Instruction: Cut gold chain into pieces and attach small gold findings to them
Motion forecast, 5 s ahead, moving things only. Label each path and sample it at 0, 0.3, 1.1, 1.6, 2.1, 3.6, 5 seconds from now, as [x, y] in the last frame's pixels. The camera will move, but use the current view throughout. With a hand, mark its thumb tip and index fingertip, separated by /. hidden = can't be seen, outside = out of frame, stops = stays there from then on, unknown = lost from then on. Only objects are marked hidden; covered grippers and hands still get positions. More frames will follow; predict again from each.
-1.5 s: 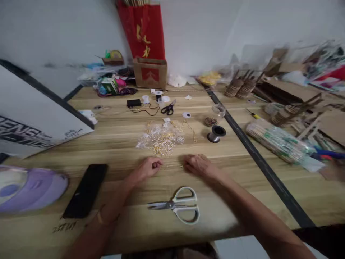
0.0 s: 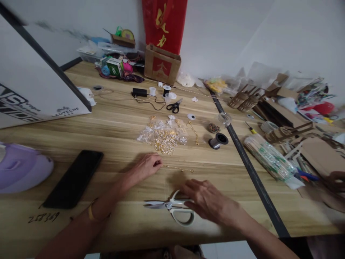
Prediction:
white-handled scissors: [170, 205] [170, 205] [184, 205] [184, 203] [186, 197] [221, 161] [202, 151]
thin gold chain with beads: [176, 168] [176, 168] [183, 170] stops
left hand: [161, 165]/[160, 168] [157, 166]/[160, 168] [172, 167]/[172, 168] [172, 166]/[172, 168] [172, 165]/[172, 167] [178, 168]/[178, 168] [177, 167]/[177, 169]
right hand: [187, 202]/[182, 194] [185, 214]/[169, 195] [205, 215]/[186, 200] [201, 211]/[187, 196] [200, 206]/[188, 192] [217, 173]/[214, 156] [207, 158]/[201, 149]

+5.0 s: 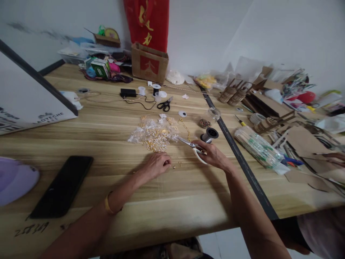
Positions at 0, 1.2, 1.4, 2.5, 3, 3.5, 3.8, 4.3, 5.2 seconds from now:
white-handled scissors: [193, 147] [192, 167] [186, 167] [178, 168] [178, 168] [178, 168] [180, 168] [176, 185] [177, 188]
thin gold chain with beads: [174, 167] [163, 162] [163, 162] [162, 162] [162, 162] [162, 163] [162, 163] [172, 165] [170, 165]
left hand: [169, 165]/[169, 167] [166, 157]/[166, 159] [167, 156]/[166, 159] [167, 156]/[167, 159] [168, 157]/[168, 159] [167, 156]/[167, 159] [168, 156]/[167, 158] [169, 155]/[167, 157] [176, 170]/[177, 173]
right hand: [198, 153]/[192, 145] [197, 171]/[190, 166] [192, 175]/[185, 167] [181, 174]/[175, 166] [181, 174]/[175, 168] [182, 173]/[175, 166] [184, 173]/[176, 166] [184, 192]/[176, 185] [183, 171]/[179, 172]

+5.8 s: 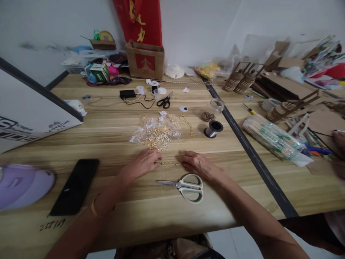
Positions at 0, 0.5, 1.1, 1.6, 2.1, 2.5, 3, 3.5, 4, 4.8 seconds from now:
thin gold chain with beads: [170, 163] [172, 163] [172, 163] [175, 162] stops
right hand: [183, 164]/[178, 162] [186, 162]/[188, 163] [189, 160]/[190, 163] [190, 160]/[191, 163] [192, 159]/[192, 161] [192, 158]/[192, 161] [196, 154]/[195, 155] [199, 161]/[198, 163] [200, 167]/[200, 168] [195, 158]/[195, 159]

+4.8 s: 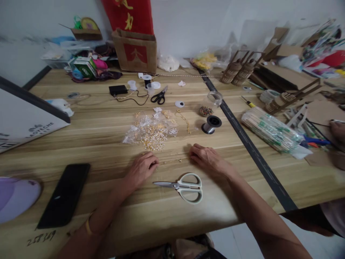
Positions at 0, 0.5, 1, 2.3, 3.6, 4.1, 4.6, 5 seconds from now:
left hand: [157, 164]/[158, 166] [156, 164]/[156, 166] [156, 164]/[159, 161] [162, 171]/[159, 169] [165, 179]/[166, 171] [163, 170]/[163, 168] [162, 167]/[161, 167] [160, 167]/[160, 171]
right hand: [193, 157]/[193, 157] [192, 155]/[193, 155] [191, 154]/[191, 154] [189, 145]/[188, 146] [187, 150]/[187, 150] [188, 148]/[188, 148] [187, 148]/[188, 149] [185, 150]/[187, 152]

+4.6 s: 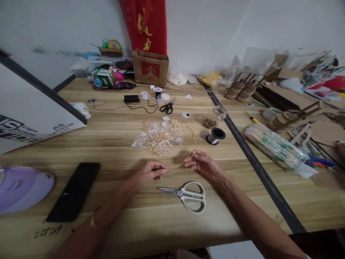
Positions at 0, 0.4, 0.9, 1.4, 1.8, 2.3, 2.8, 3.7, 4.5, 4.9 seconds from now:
white-handled scissors: [181, 194] [181, 194] [181, 194] [181, 194] [184, 194] [192, 165] [188, 175] [184, 179] [184, 176] [192, 159]
right hand: [193, 156]/[193, 157] [191, 158]/[193, 160] [187, 159]/[189, 162] [193, 194]/[185, 185] [198, 196]/[185, 191] [199, 174]/[190, 161] [190, 187]/[186, 177] [184, 190]/[188, 187] [187, 184]/[184, 183] [194, 166]/[192, 159]

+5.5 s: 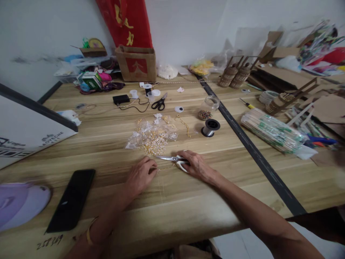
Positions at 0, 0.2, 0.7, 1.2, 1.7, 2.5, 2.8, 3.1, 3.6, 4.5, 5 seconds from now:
white-handled scissors: [177, 159] [178, 158] [181, 156] [185, 154] [191, 152] [196, 158] [195, 162] [194, 164] [192, 167] stops
thin gold chain with beads: [168, 166] [168, 166] [175, 166] [176, 166] [177, 167] [173, 165] stops
left hand: [156, 170]/[157, 169] [160, 169]/[161, 170] [174, 167]/[172, 165] [173, 166]/[174, 167] [174, 167]/[175, 169] [171, 165]/[171, 166] [171, 166]/[169, 164] [171, 165]/[166, 162] stops
right hand: [180, 164]/[175, 156] [181, 164]/[177, 155] [184, 162]/[181, 154] [187, 160]/[185, 154] [194, 158]/[190, 152] [200, 163]/[195, 160] [200, 168]/[195, 162] [199, 176]/[195, 165] [195, 178]/[192, 171] [196, 182]/[195, 173] [196, 182]/[195, 173]

